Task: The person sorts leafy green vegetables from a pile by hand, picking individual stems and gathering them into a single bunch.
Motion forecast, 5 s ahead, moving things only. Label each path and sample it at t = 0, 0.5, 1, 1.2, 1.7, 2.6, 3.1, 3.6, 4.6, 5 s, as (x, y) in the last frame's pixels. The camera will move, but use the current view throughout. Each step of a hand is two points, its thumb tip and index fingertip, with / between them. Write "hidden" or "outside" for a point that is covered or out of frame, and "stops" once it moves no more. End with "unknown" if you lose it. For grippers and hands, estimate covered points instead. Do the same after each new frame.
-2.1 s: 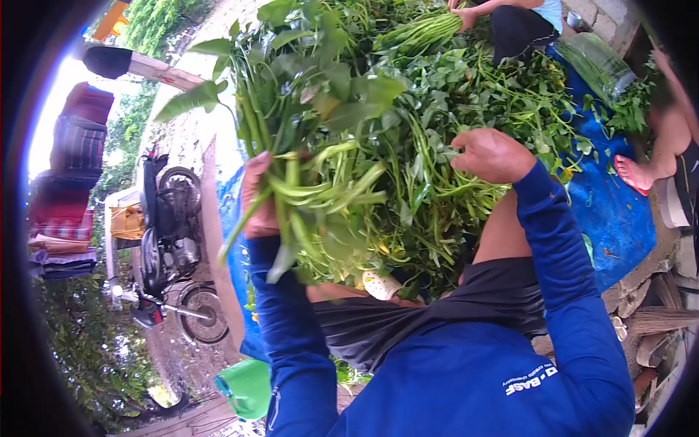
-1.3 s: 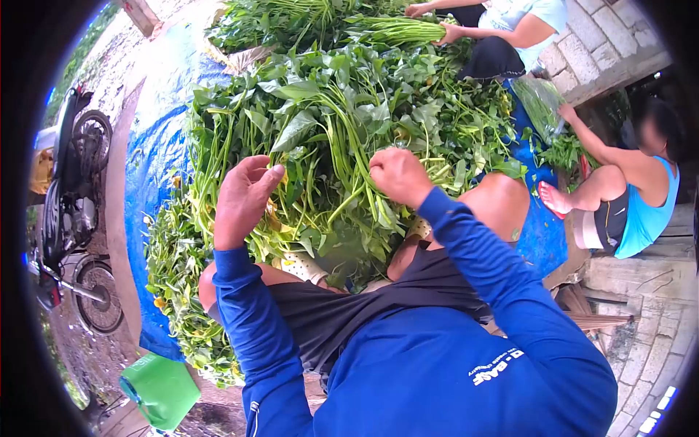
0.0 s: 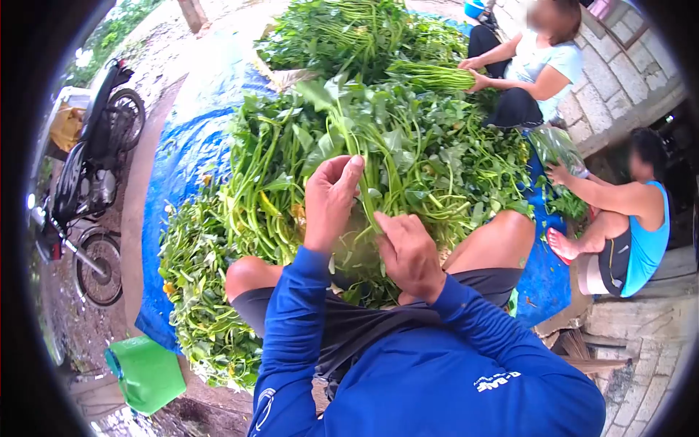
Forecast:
bunch of water spinach stems: (352, 147) (308, 161) (335, 166) (331, 159) (340, 162) (321, 131) (328, 141) (273, 170) (267, 181) (264, 186)
green leaf: hidden hidden hidden hidden (366, 182) (381, 330) (311, 263) (266, 254) (135, 215) hidden
left hand: (358, 158)/(357, 166) (302, 169)/(321, 172) (348, 194)/(351, 197) (345, 192)/(346, 189) (340, 187)/(341, 183) (312, 179)/(320, 182) (313, 183)/(323, 189) (272, 170)/(275, 164) (269, 178)/(275, 181) (271, 175)/(277, 187)
right hand: (384, 238)/(379, 214) (376, 238)/(368, 220) (357, 243)/(352, 222) (367, 219)/(373, 207) (359, 223)/(357, 219) (365, 297)/(357, 284) (358, 255)/(345, 237) (345, 285)/(343, 292) (208, 229)/(205, 208) (400, 181)/(401, 182)

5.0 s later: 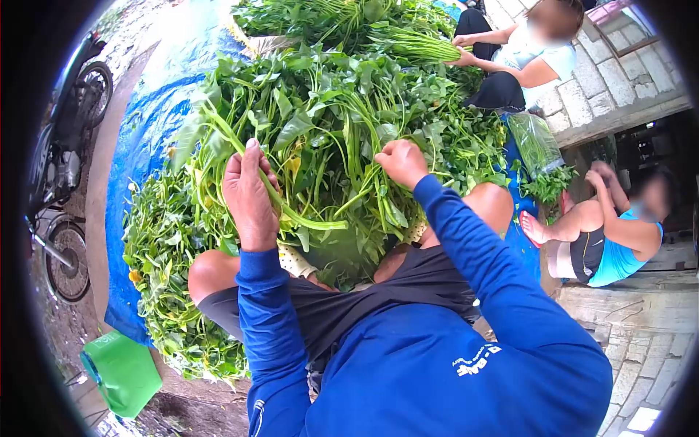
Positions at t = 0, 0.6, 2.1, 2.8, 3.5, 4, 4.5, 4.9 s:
bunch of water spinach stems: (242, 153) (271, 136) (301, 124) (294, 140) (298, 133) (292, 130) (328, 137) (311, 133)
water spinach stem: (378, 153) (381, 115) (413, 105) hidden hidden hidden hidden hidden
water spinach stem: hidden hidden hidden hidden (378, 156) (407, 128) (361, 163) (349, 159)
left hand: (251, 141)/(257, 154) (287, 142)/(289, 157) (316, 146)/(317, 165) (312, 155)/(313, 171) (316, 148)/(317, 164) (312, 142)/(315, 160) (353, 153)/(354, 157) (345, 164)/(345, 169)
right hand: (385, 154)/(384, 155) (384, 123)/(382, 118) (411, 132)/(411, 121) (409, 120)/(404, 121) (382, 185)/(387, 183) (423, 150)/(421, 140) (372, 197)/(370, 181) (370, 214)/(365, 188)

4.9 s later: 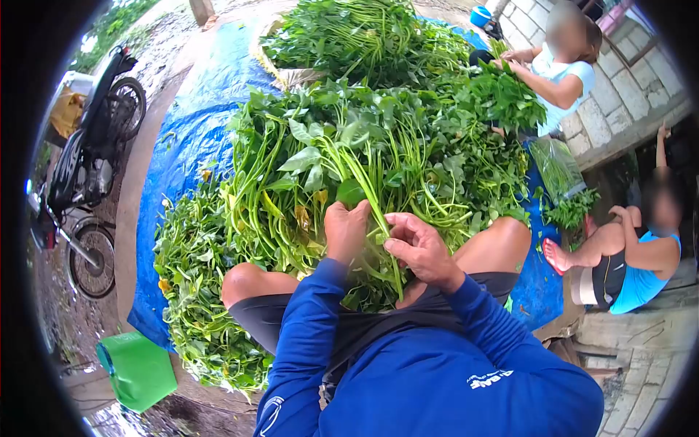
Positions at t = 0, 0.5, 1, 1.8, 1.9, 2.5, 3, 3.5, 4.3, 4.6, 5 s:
bunch of water spinach stems: (336, 169) (323, 176) (340, 181) (324, 167) (326, 167) (333, 174) (336, 176) (349, 178) (310, 188) (315, 185) (308, 185)
water spinach stem: (369, 194) (403, 169) hidden hidden hidden hidden hidden hidden hidden hidden hidden
water spinach stem: hidden hidden hidden (464, 120) (455, 141) (480, 140) (440, 171) (383, 207) hidden hidden hidden
yellow leaf: hidden hidden hidden (436, 135) (448, 143) (482, 160) (483, 189) (420, 205) (403, 299) (355, 198) (395, 199)
left hand: (367, 198)/(367, 203) (346, 193)/(351, 202) (351, 195)/(359, 205) (337, 178)/(342, 195) (340, 179)/(344, 196) (347, 186)/(350, 201) (354, 184)/(357, 198) (363, 191)/(376, 201) (321, 178)/(329, 189) (329, 180)/(335, 192) (327, 187)/(336, 201)
right hand: (387, 245)/(383, 221) (422, 219)/(424, 194) (359, 238)/(354, 219) (489, 140)/(475, 137) (478, 162)/(468, 161) (502, 169)/(496, 176) (454, 206)/(443, 199) (400, 235)/(384, 237) (402, 263)/(398, 251) (374, 232)/(369, 224) (406, 209)/(401, 218)

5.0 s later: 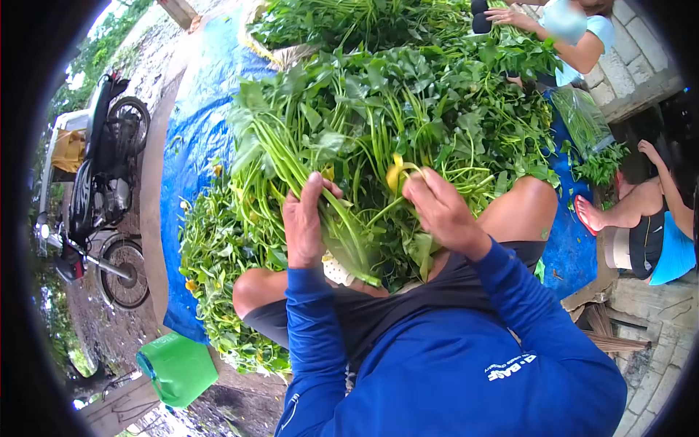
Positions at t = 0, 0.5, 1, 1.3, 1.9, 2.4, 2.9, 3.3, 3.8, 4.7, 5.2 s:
bunch of water spinach stems: (295, 175) (327, 178) (225, 214) (252, 206) (250, 196) (281, 175) (314, 177) (307, 183) (239, 200) (318, 173) (344, 167)
water spinach stem: hidden hidden hidden (370, 149) (377, 126) (366, 135) hidden hidden hidden hidden hidden
water spinach stem: hidden hidden hidden hidden hidden hidden hidden (400, 141) (417, 139) hidden hidden
yellow leaf: (395, 175) (343, 138) hidden hidden hidden hidden hidden hidden hidden hidden hidden
left hand: (315, 174)/(329, 185) (351, 197)/(361, 208) (242, 215)/(257, 219) (272, 204)/(284, 213) (279, 200)/(292, 210) (316, 189)/(323, 186) (338, 182)/(351, 182) (333, 181)/(338, 189) (254, 200)/(265, 211) (353, 196)/(355, 191) (366, 210)/(367, 197)
right hand: (408, 185)/(405, 195) (352, 146)/(355, 163) (352, 201)/(352, 199) (372, 174)/(378, 169) (375, 128)/(378, 122) (369, 166)/(372, 143) (352, 211)/(344, 197) (411, 170)/(409, 167) (420, 154)/(422, 154) (361, 234)/(355, 216) (392, 126)/(379, 113)

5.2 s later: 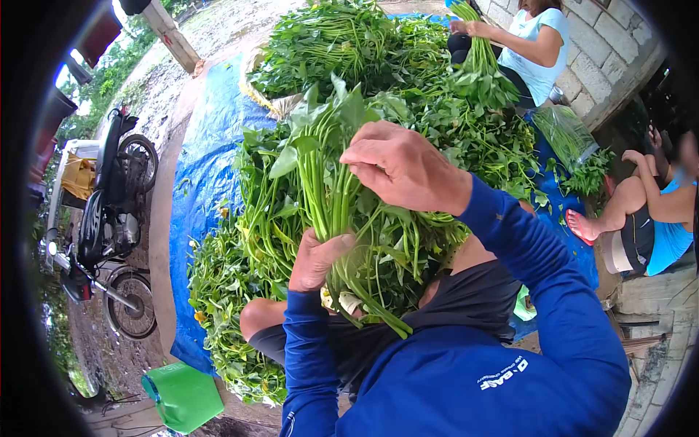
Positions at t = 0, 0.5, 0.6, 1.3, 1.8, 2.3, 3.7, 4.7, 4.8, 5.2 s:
bunch of water spinach stems: (328, 202) (340, 195) (338, 196) (354, 217) (379, 239) (352, 245) (304, 226) (274, 227) stops
left hand: (350, 237)/(351, 227) (360, 243)/(360, 228) (359, 243)/(359, 228) (363, 271)/(369, 249) (375, 304)/(387, 270) (364, 269)/(372, 243) (307, 221)/(320, 232) (282, 222)/(296, 241) (281, 224)/(294, 240) (281, 228)/(299, 247)
right hand: (359, 167)/(348, 158) (354, 152)/(339, 143) (365, 158)/(356, 151) (393, 184)/(376, 176) (404, 206)/(407, 200) (389, 225)/(356, 199) (362, 275)/(362, 269) (391, 311)/(389, 311) (377, 298)/(369, 294) (366, 312)/(375, 305)

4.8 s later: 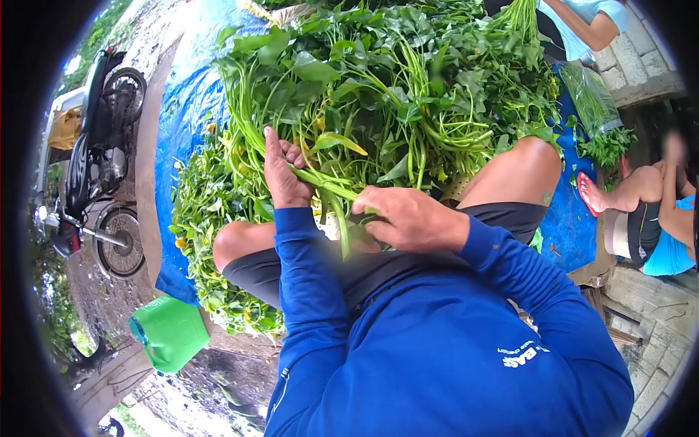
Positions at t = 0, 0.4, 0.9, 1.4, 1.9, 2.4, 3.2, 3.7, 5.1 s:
bunch of water spinach stems: (255, 137) (255, 135) (273, 128) (268, 130) (261, 138) (264, 134) (301, 150) (287, 141) (159, 227)
water spinach stem: hidden hidden hidden (420, 128) (379, 105) (398, 65) hidden hidden hidden
left hand: (264, 130)/(279, 149) (263, 135)/(283, 158) (288, 132)/(297, 154) (279, 129)/(291, 152) (278, 132)/(291, 147) (283, 129)/(296, 144) (301, 148)/(332, 152) (303, 139)/(316, 154) (169, 212)/(181, 217)
right hand: (373, 224)/(363, 219) (358, 241)/(370, 233) (184, 281)/(168, 263) (417, 153)/(424, 152) (418, 130)/(408, 134) (431, 127)/(423, 103) (343, 177)/(340, 169) (343, 185)/(336, 169) (226, 134)/(268, 111)

